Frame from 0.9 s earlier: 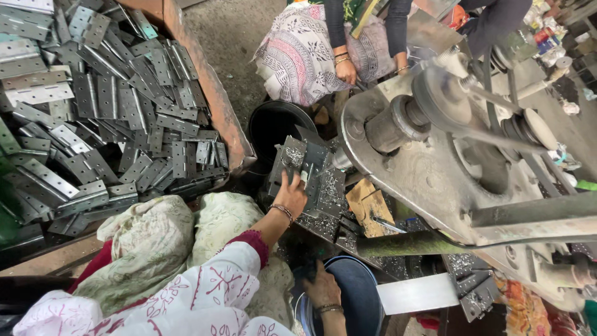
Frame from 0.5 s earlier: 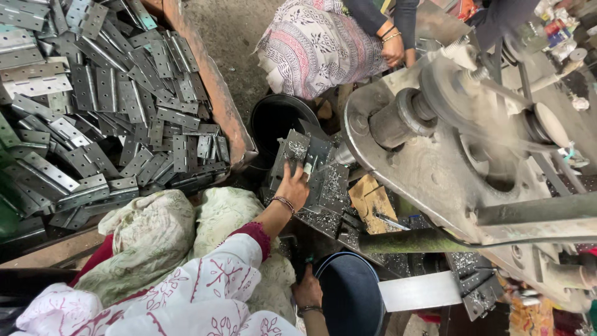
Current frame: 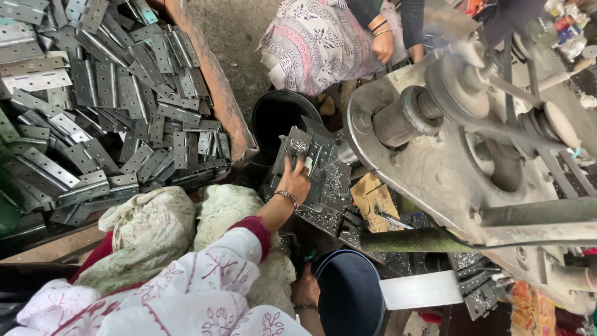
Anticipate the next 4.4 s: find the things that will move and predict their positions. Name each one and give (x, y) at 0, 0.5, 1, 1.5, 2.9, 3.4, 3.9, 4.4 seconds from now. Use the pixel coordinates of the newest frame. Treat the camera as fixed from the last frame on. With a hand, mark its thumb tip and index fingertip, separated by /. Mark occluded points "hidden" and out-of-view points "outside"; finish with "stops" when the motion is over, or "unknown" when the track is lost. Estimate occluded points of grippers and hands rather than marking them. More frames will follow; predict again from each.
steel hinge: hidden hidden hidden hidden (190, 148) (241, 166) (307, 182) (312, 165)
dark green machine lever handle: (299, 267) (299, 268) (315, 262) (322, 264) (303, 263) stops
left hand: (309, 184)/(307, 173) (311, 180)/(309, 169) (263, 137)/(261, 115) (187, 150)/(157, 123) (197, 151)/(194, 116) (237, 161)/(240, 129) (297, 214)/(308, 194) (306, 212)/(305, 201)
right hand: (299, 280)/(315, 256) (294, 278)/(313, 257) (308, 271)/(325, 251) (314, 275)/(332, 258) unknown

